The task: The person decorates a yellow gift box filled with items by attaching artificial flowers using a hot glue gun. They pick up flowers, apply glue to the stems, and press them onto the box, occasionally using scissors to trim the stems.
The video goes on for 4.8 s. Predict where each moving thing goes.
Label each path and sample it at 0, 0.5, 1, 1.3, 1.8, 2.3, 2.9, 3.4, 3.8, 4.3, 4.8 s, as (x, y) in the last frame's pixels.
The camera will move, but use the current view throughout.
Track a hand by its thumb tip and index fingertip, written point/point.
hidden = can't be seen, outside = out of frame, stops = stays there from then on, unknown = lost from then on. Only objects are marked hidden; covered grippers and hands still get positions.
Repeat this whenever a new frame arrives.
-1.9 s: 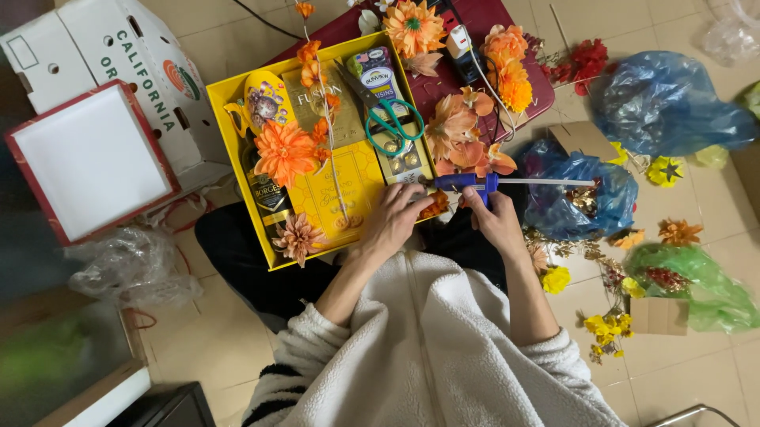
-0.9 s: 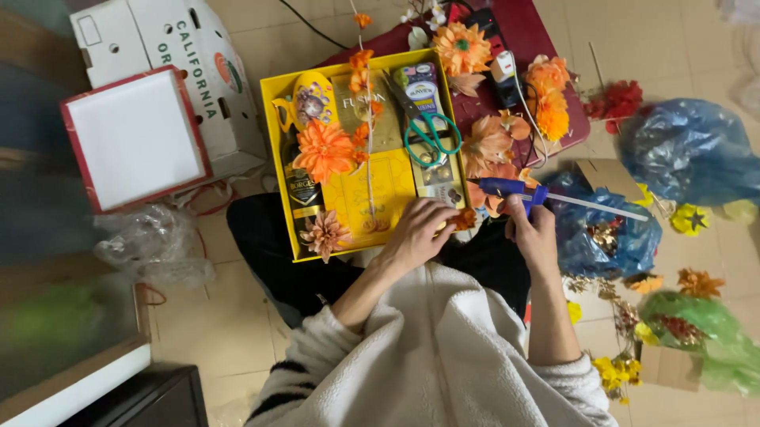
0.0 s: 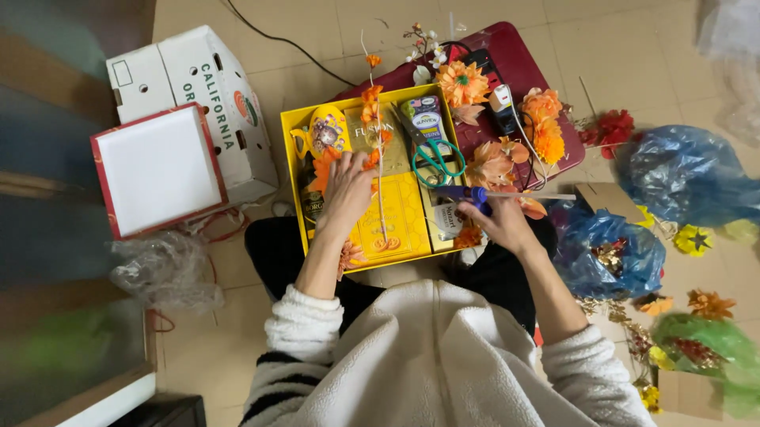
blue hot glue gun: (465, 195) (482, 203) (505, 211) (507, 210) (510, 206) (534, 199) (529, 202) (509, 216) (492, 217) (490, 223) (491, 228)
small orange blossom: (372, 185) (385, 213) (392, 227) (401, 239) (420, 217) (460, 208) (463, 208) (449, 202) (447, 198) (455, 199) (457, 199)
left hand: (367, 188)/(372, 179) (365, 206)/(374, 199) (381, 230)/(400, 218) (390, 240)/(398, 235) (414, 222)/(418, 221) (452, 210)/(461, 203) (462, 214)/(462, 203) (444, 210)/(442, 209) (443, 207)/(442, 206) (452, 207)/(450, 209) (454, 207)/(451, 208)
right hand: (460, 210)/(472, 207) (479, 218)/(485, 225) (501, 222)/(498, 238) (503, 221)/(499, 236) (506, 217)/(501, 234) (532, 211)/(520, 224) (527, 213)/(514, 225) (501, 229)/(512, 236) (483, 225)/(503, 229) (480, 231)/(502, 233) (481, 235)/(502, 239)

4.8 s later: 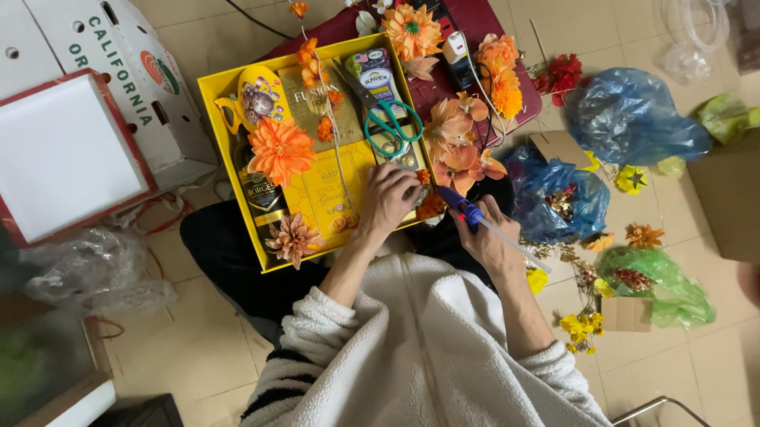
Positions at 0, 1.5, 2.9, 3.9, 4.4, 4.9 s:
blue hot glue gun: (461, 205) (495, 199) (462, 190) (340, 215) stops
green-handled scissors: (380, 116) (380, 116) (380, 116) (380, 116) (382, 111) (417, 153)
long branch with small orange blossoms: (324, 95) (324, 95) (334, 103) (268, 112) (226, 111) (207, 104)
small orange blossom: (424, 177) (432, 186) (434, 199) stops
left hand: (420, 183)/(417, 184) (420, 181)/(419, 181) (344, 155)/(340, 156) (275, 184)/(284, 177) (247, 189)/(247, 180) (261, 198)/(256, 186)
right hand: (451, 214)/(472, 216) (479, 210)/(491, 217) (461, 199)/(466, 176) (373, 217)/(369, 202) (390, 142)/(395, 107) (416, 164)/(411, 161)

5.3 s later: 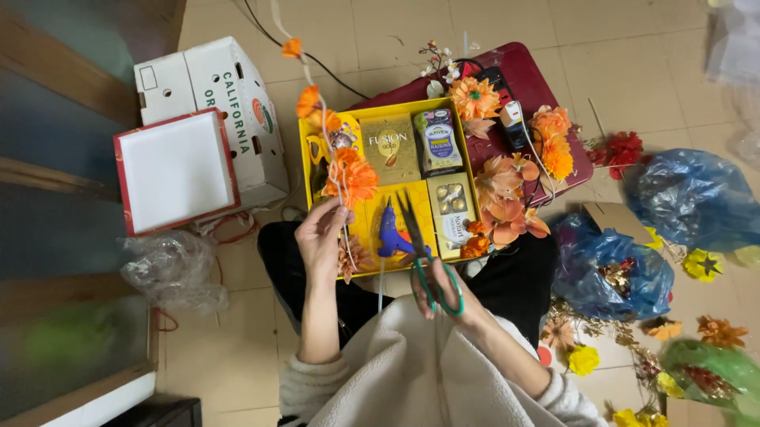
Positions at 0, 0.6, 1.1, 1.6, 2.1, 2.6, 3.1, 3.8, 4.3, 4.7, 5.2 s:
green-handled scissors: (424, 259) (414, 270) (434, 268) (452, 265) (462, 253) (464, 234) (464, 227) (512, 186) (498, 168) (504, 163) (504, 163)
long branch with small orange blossoms: (324, 130) (404, 133) (468, 162) (421, 109) (420, 126) (431, 137) (428, 136) (368, 132) (355, 150) stops
short sprig of two orange blossoms: hidden (382, 181) (417, 182) (417, 193) (417, 193) (417, 193) (417, 193) (417, 193) (417, 193) (407, 198) (454, 121)
left hand: (343, 212)/(340, 201) (381, 209)/(378, 199) (395, 210)/(397, 206) (391, 195)/(402, 197) (370, 208)/(374, 203) (378, 211)/(379, 206) (379, 213)/(386, 213) (328, 208)/(329, 209) (322, 222)/(315, 214) (327, 219)/(312, 204) (328, 218)/(310, 204)
right hand: (441, 259)/(414, 292) (409, 267)/(409, 294) (430, 267)/(431, 294) (456, 259)/(437, 289) (466, 255)/(444, 272) (445, 249)/(466, 223) (449, 239)/(470, 217) (507, 208)/(521, 189) (496, 177)/(500, 159) (417, 194)/(413, 189) (452, 137)/(462, 134)

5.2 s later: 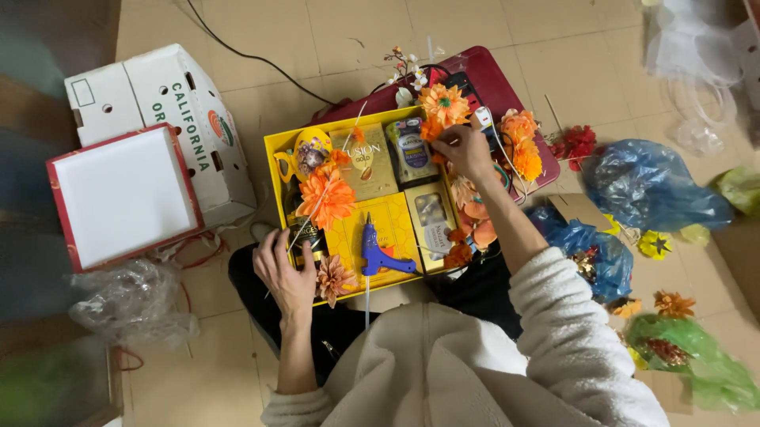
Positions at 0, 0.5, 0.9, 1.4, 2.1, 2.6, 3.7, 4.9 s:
blue hot glue gun: (374, 253) (374, 253) (374, 253) (376, 251) (484, 139) (460, 136) (473, 126) (444, 135)
short sprig of two orange blossoms: (431, 132) (423, 119) (423, 121) (423, 121) (424, 123) (411, 148) (408, 162) (409, 162)
left hand: (308, 242)/(289, 229) (307, 242)/(289, 230) (306, 242)/(284, 231) (306, 244)/(284, 232) (427, 130)/(418, 113) (409, 150)/(405, 152) (409, 168)/(405, 167) (410, 167)/(405, 168)
right hand: (430, 146)/(438, 142) (426, 131)/(434, 125) (443, 168)/(453, 161) (393, 267)/(386, 242) (474, 156)/(486, 168) (450, 149)/(468, 160) (460, 135)/(477, 126) (442, 149)/(459, 136)

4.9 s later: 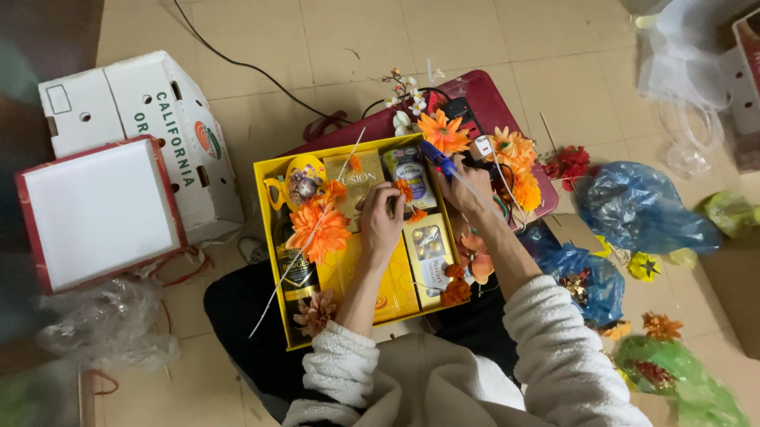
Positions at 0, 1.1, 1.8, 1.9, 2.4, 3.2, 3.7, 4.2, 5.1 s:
blue hot glue gun: (439, 161) (446, 165) (447, 168) (446, 168) (446, 172) (457, 190) (471, 152) (444, 157) (479, 161)
short sprig of two orange blossoms: (404, 191) (404, 192) (404, 191) (404, 191) (406, 185) (422, 157) stops
left hand: (403, 194)/(398, 195) (403, 196)/(398, 195) (404, 195)/(400, 195) (405, 195)/(400, 194) (404, 190)/(400, 189) (414, 153)/(410, 153) (412, 154)/(411, 148) (408, 148)/(412, 146) (419, 157)/(417, 148)
right hand: (437, 175)/(455, 163) (444, 179)/(461, 175) (446, 183)/(461, 175) (448, 186)/(463, 178) (448, 192)/(462, 178) (453, 205)/(466, 201) (449, 157)/(455, 154) (418, 171)/(431, 165) (455, 168)/(460, 170)

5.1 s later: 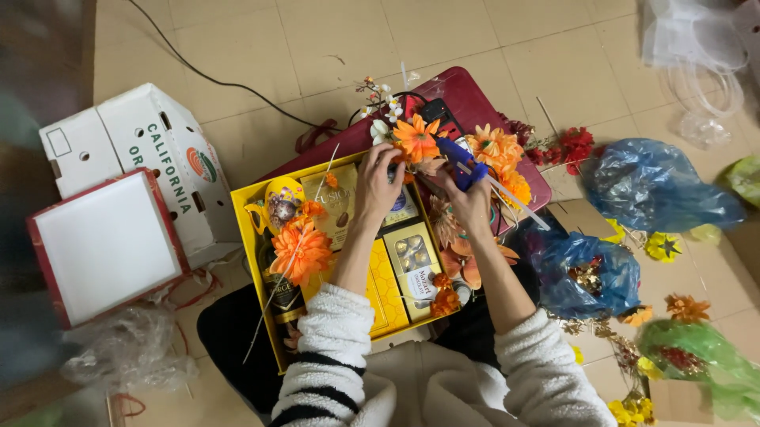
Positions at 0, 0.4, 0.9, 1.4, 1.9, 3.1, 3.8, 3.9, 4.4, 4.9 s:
blue hot glue gun: (462, 161) (475, 168) (455, 212) (509, 248) (521, 259) (379, 279) stops
long branch with small orange blossoms: (308, 219) (308, 219) (308, 219) (308, 219) (311, 224) (416, 190) (616, 216) (599, 217) (557, 211) (557, 211)
left hand: (402, 163)/(399, 154) (398, 167)/(397, 159) (397, 221)/(395, 212) (281, 353)/(260, 338) (281, 324)/(275, 320) (402, 329)/(401, 319) (412, 330)/(411, 319) (417, 332)/(418, 320) (396, 359)/(396, 347) (346, 352)/(343, 343)
right hand: (435, 173)/(441, 174) (451, 177)/(459, 181) (447, 228)/(454, 219) (515, 235)/(513, 220) (518, 267)/(541, 236) (422, 324)/(418, 297) (545, 249)/(549, 240) (506, 236)/(505, 229) (435, 169)/(434, 138) (438, 161)/(436, 154)

